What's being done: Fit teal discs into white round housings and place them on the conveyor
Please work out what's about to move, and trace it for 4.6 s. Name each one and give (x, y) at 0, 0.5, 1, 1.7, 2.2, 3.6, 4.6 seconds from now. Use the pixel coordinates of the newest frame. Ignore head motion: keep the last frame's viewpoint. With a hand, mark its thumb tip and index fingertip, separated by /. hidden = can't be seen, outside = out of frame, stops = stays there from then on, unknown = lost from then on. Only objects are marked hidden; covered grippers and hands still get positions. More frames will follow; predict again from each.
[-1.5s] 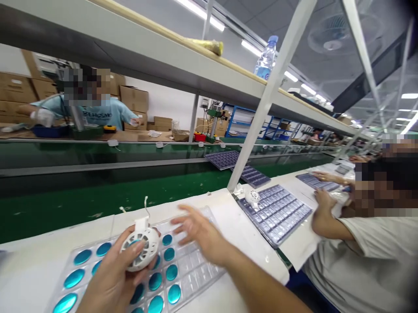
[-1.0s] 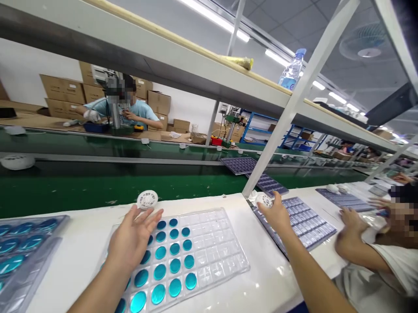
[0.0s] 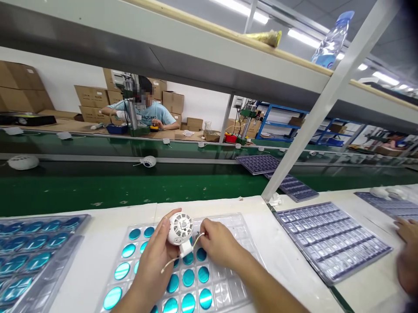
white round housing: (180, 228) (187, 232) (187, 237) (186, 247) hidden outside outside
white round housing: hidden hidden (310, 218) (310, 218) (310, 218) (178, 227) (192, 234)
teal disc: (199, 239) (198, 238) (196, 239) (186, 257) hidden hidden hidden
teal disc: (201, 254) (201, 254) (201, 254) (201, 254) (201, 254) (202, 255) (197, 240)
left hand: (172, 214)/(181, 209) (181, 222)/(188, 215) unknown
right hand: (203, 234)/(204, 236) (200, 238)/(200, 236) (199, 239)/(198, 235) (190, 261)/(180, 233) (217, 219)/(217, 205) (202, 258)/(201, 256) (198, 242)/(201, 237)

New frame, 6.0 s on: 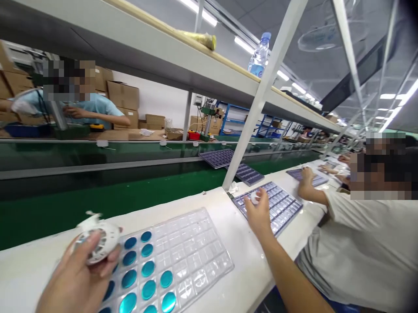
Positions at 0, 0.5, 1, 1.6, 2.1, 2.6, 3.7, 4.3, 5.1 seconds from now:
white round housing: (99, 241) (33, 185) stops
white round housing: (255, 198) (239, 207) (133, 242) (137, 246) (145, 249) (146, 260) (147, 269) outside outside
white round housing: hidden hidden hidden hidden hidden hidden (258, 198) (208, 218) (131, 248)
teal disc: (167, 279) (167, 279) (165, 284) (151, 246) (150, 250) (145, 268) (144, 283) hidden hidden
teal disc: (168, 302) (168, 302) (168, 302) (168, 302) (168, 302) (168, 302) (168, 302) (168, 302) (170, 310)
left hand: (111, 234)/(106, 227) (119, 232)/(130, 224) (126, 235)/(139, 236) (126, 238)/(139, 227) (137, 242)/(142, 229) (143, 257)/(150, 237) (147, 259)/(145, 238) (105, 233)/(110, 230) (128, 236)/(146, 234)
right hand: (243, 198)/(254, 188) (234, 205)/(247, 191) (172, 266)/(169, 266) (154, 245)/(164, 243) (154, 250)/(157, 249) (143, 270)/(138, 249) (139, 282)/(134, 258) (265, 187)/(271, 183) (175, 308)/(176, 300)

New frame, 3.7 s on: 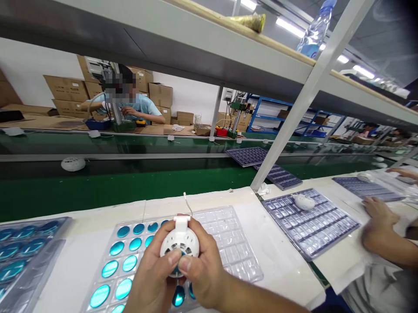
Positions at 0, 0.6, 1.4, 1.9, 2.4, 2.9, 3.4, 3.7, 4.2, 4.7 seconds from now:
white round housing: (180, 249) (67, 167) stops
white round housing: (304, 202) (245, 213) (164, 229) (165, 232) (170, 235) (165, 248) (163, 261) (168, 253) (188, 232) (137, 207)
white round housing: hidden hidden hidden hidden (308, 200) (308, 200) (308, 200) (308, 200) (308, 200) (246, 206)
teal disc: (194, 288) (194, 288) (194, 290) (190, 240) (182, 236) (172, 257) (169, 268) (170, 262) (177, 235) (134, 198)
left hand: (180, 240)/(177, 221) (145, 209)/(149, 208) (164, 216)/(177, 217) (170, 218)/(180, 223) (176, 224)/(185, 215) (178, 243)/(182, 226) (173, 249)/(174, 226) (175, 242)/(176, 223) unknown
right hand: (175, 259)/(169, 237) (303, 190)/(311, 187) (199, 289)/(200, 282) (192, 247)/(198, 244) (190, 236)/(188, 235) (179, 260)/(173, 227) (171, 275)/(173, 228) (174, 267)/(173, 227) (165, 254)/(173, 219) (308, 188)/(315, 187)

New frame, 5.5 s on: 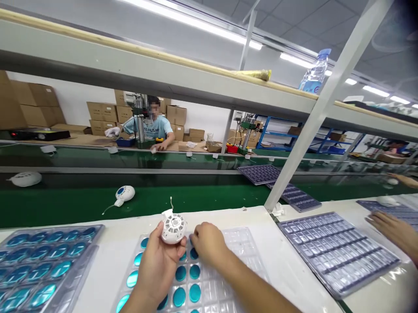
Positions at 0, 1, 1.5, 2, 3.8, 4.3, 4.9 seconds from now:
white round housing: (174, 228) (189, 241) (190, 245) (192, 244) (118, 183) stops
white round housing: hidden (321, 224) (321, 224) (321, 224) hidden (215, 242) (202, 243)
teal disc: hidden (195, 242) (189, 256) (190, 251) (142, 170) hidden hidden
teal disc: (194, 253) (194, 253) (194, 253) (194, 253) (194, 253) (212, 248) (230, 243)
clear plastic tray of teal discs: (195, 280) (195, 280) (195, 280) (195, 280) (237, 258) (243, 265) (243, 265)
left hand: (169, 220)/(175, 219) (189, 231)/(191, 223) (189, 245)/(190, 228) (190, 237)/(193, 225) (200, 255)/(197, 239) (205, 236)/(213, 231) (196, 231)/(202, 235)
right hand: (196, 232)/(194, 235) (198, 242)/(199, 241) (189, 256)/(182, 234) (183, 251)/(183, 230) unknown

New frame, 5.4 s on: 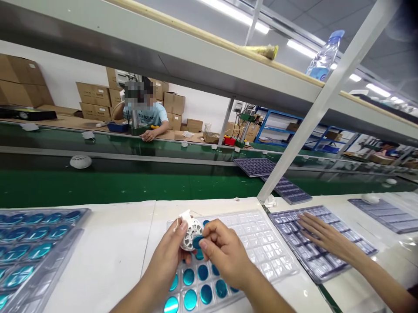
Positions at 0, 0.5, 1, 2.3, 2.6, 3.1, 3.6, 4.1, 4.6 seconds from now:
white round housing: (191, 234) (192, 235) (196, 246) (67, 174) stops
white round housing: hidden (308, 219) (308, 219) (307, 211) (227, 227) (192, 230) (193, 235) (194, 238) (197, 249)
teal disc: (198, 242) (197, 243) (195, 255) (150, 187) (150, 187) (150, 187) hidden hidden hidden
teal disc: (224, 242) (224, 242) (224, 242) (224, 242) (224, 243) (224, 246) (200, 243) (200, 245) (195, 260)
left hand: (189, 220)/(195, 221) (194, 224)/(196, 223) (196, 237)/(192, 226) (164, 205)/(169, 203) (198, 226)/(205, 224) (186, 218)/(193, 221) (194, 226)/(199, 219) (194, 232)/(193, 221) unknown
right hand: (202, 242)/(203, 241) (201, 244)/(202, 244) (202, 254)/(193, 221) (301, 205)/(314, 200) (224, 239)/(241, 200) (227, 247)/(225, 247) (206, 247)/(206, 244) (204, 246)/(204, 244) (198, 261)/(191, 229)

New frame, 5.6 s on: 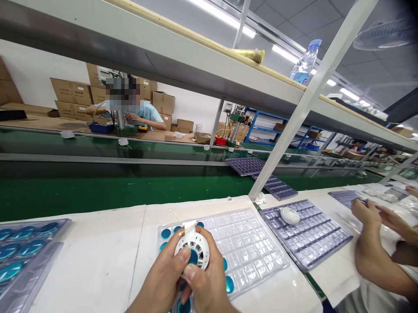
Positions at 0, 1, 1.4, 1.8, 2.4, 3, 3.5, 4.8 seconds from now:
white round housing: (192, 251) (154, 216) (162, 193) stops
white round housing: (289, 216) (293, 213) (234, 229) (199, 240) (192, 249) (190, 254) (191, 261) (184, 254)
teal disc: (191, 256) (151, 211) hidden hidden hidden hidden hidden hidden
teal disc: (225, 260) (225, 260) (225, 260) (225, 260) (215, 259) (198, 255) (191, 266) (183, 269)
left hand: (188, 243)/(185, 231) (158, 210)/(159, 211) (171, 216)/(177, 212) (188, 229)/(196, 228) (187, 231)/(196, 232) (188, 235)/(191, 227) (190, 250)/(187, 231) (186, 251)/(182, 233)
right hand: (186, 267)/(189, 230) (288, 208)/(298, 203) (226, 242)/(239, 205) (219, 252)/(218, 247) (215, 258)/(220, 261) (202, 255)/(203, 255) (195, 266)/(191, 237) (182, 288)/(182, 236)

